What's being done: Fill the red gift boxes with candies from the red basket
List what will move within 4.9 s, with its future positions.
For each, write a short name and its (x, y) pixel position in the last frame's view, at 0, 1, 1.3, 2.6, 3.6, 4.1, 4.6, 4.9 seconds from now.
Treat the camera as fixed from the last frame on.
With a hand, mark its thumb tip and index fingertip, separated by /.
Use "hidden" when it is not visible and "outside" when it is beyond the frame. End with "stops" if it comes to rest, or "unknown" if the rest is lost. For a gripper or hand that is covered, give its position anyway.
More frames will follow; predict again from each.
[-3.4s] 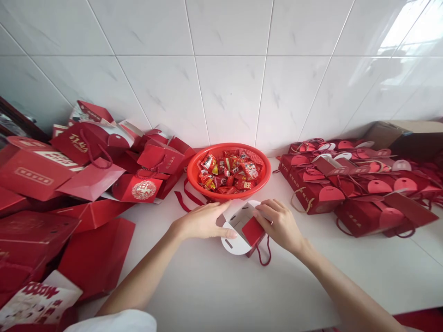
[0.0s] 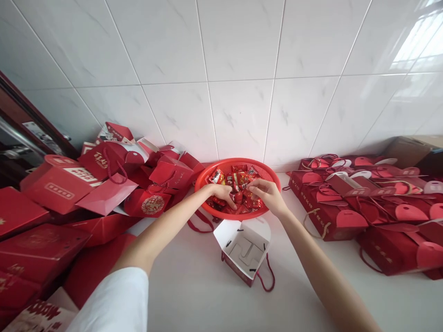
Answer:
bunch of red-wrapped candies: hidden (245, 180) (246, 181) (255, 180) (260, 181) stops
left hand: (234, 212)/(231, 202) (249, 185)/(250, 178) (249, 186)/(251, 178) (251, 182)/(251, 180) (212, 194)/(217, 191) (211, 199)/(218, 197) unknown
right hand: (248, 187)/(248, 189) (247, 189)/(252, 176) (252, 191)/(253, 177) (254, 180)/(255, 178) (260, 176)/(262, 179) stops

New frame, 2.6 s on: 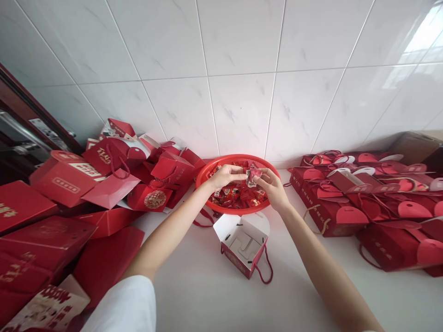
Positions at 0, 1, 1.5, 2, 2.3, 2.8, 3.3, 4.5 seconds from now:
bunch of red-wrapped candies: (254, 176) (260, 177) (260, 177) (261, 175) (260, 177) (261, 176) (260, 176) (246, 215)
left hand: (250, 178)/(250, 176) (213, 190)/(217, 187) (211, 195)/(219, 193) unknown
right hand: (253, 176)/(254, 174) (259, 172)/(262, 175) (259, 174)/(263, 176) (260, 173)/(264, 175) (261, 172)/(264, 175) (261, 173)/(265, 175) (262, 173)/(264, 173) (247, 216)/(243, 213)

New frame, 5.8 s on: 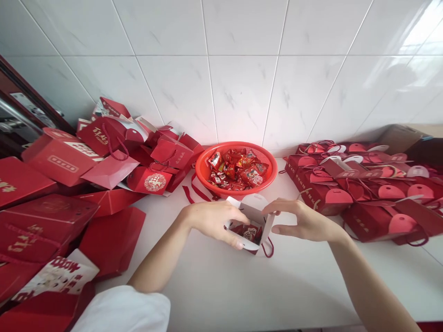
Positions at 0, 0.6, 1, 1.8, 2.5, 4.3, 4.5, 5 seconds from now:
small red gift box with round gold emblem: (248, 231) (249, 229) (246, 228) (257, 229) (270, 219) hidden hidden hidden
left hand: (242, 249)/(251, 230) (244, 245)/(244, 228) (243, 225)/(240, 211) (256, 226)/(254, 217) (305, 209)/(305, 177) (266, 260)/(269, 246) (239, 227)/(243, 213) (105, 165)/(107, 156)
right hand: (272, 227)/(262, 215) (259, 220)/(261, 204) (262, 224)/(257, 222) (283, 224)/(284, 226) (274, 201)/(273, 187) unknown

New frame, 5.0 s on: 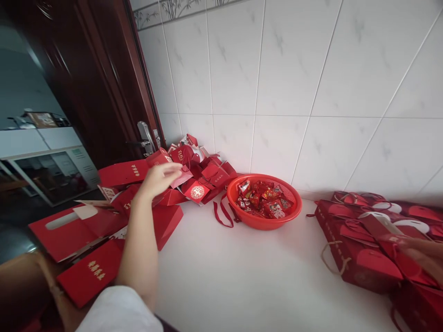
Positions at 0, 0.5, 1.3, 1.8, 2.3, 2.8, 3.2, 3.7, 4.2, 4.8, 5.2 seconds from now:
red gift box with rounded flaps and gold lettering: (181, 155) (186, 155) (243, 244) (252, 273) (250, 262) (253, 268) (258, 258) (258, 256) (258, 252) stops
left hand: (183, 171)/(184, 167) (196, 146)/(193, 147) (266, 205)/(261, 214) (256, 228)/(259, 240) (244, 252)/(260, 230) (256, 258)/(257, 235) (230, 241)/(252, 237) (248, 265)/(259, 223) (247, 268)/(256, 224) (252, 260)/(256, 222) (248, 234)/(244, 222)

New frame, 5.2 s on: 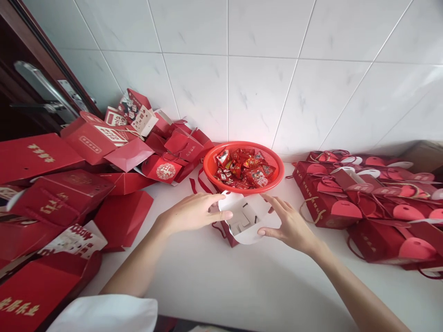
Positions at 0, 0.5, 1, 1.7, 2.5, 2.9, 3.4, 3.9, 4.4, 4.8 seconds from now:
bunch of red-wrapped candies: hidden hidden hidden hidden hidden (267, 147) (274, 146) stops
left hand: (232, 213)/(226, 198) (226, 199)/(224, 194) (246, 174)/(251, 166) (244, 170)/(241, 168) (253, 166)/(255, 164) (254, 153)/(261, 150) (248, 170)/(255, 164) (249, 175)/(254, 172) (246, 177)/(249, 171) (249, 176)/(249, 173)
right hand: (257, 232)/(258, 194) (266, 204)/(262, 190) (260, 152)/(259, 154) (260, 154)/(261, 154) (263, 154)/(263, 152) (263, 150)/(266, 150) (267, 147)/(271, 150) (271, 146)/(274, 150) (269, 148)/(273, 150) (269, 149)/(272, 150)

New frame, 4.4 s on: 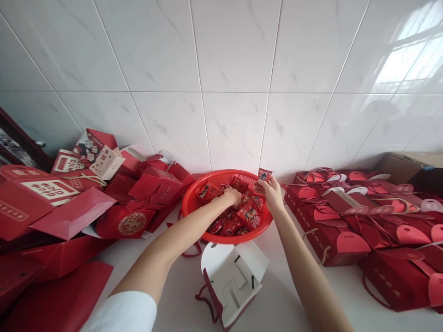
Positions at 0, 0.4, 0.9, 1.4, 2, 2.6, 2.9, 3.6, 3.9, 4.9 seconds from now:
bunch of red-wrapped candies: (264, 175) (264, 176) (264, 175) (262, 175) (257, 178) (259, 179) (260, 180) (258, 181) (253, 183) (255, 183)
left hand: (237, 211)/(239, 203) (240, 208)/(239, 204) (241, 193)/(240, 190) (240, 182)/(243, 178) (240, 188)/(246, 177) (244, 185)/(244, 178) (235, 203)/(245, 197) (244, 193)/(233, 193) (246, 189)/(238, 190) (216, 207)/(219, 209)
right hand: (258, 180)/(262, 180) (257, 180)/(261, 180) (257, 180)/(261, 180) (256, 178)/(258, 179) (253, 179)/(251, 178) (258, 177)/(258, 178) (259, 178)/(259, 180) (256, 179)/(256, 181) (251, 182)/(250, 183) (250, 183)/(250, 183)

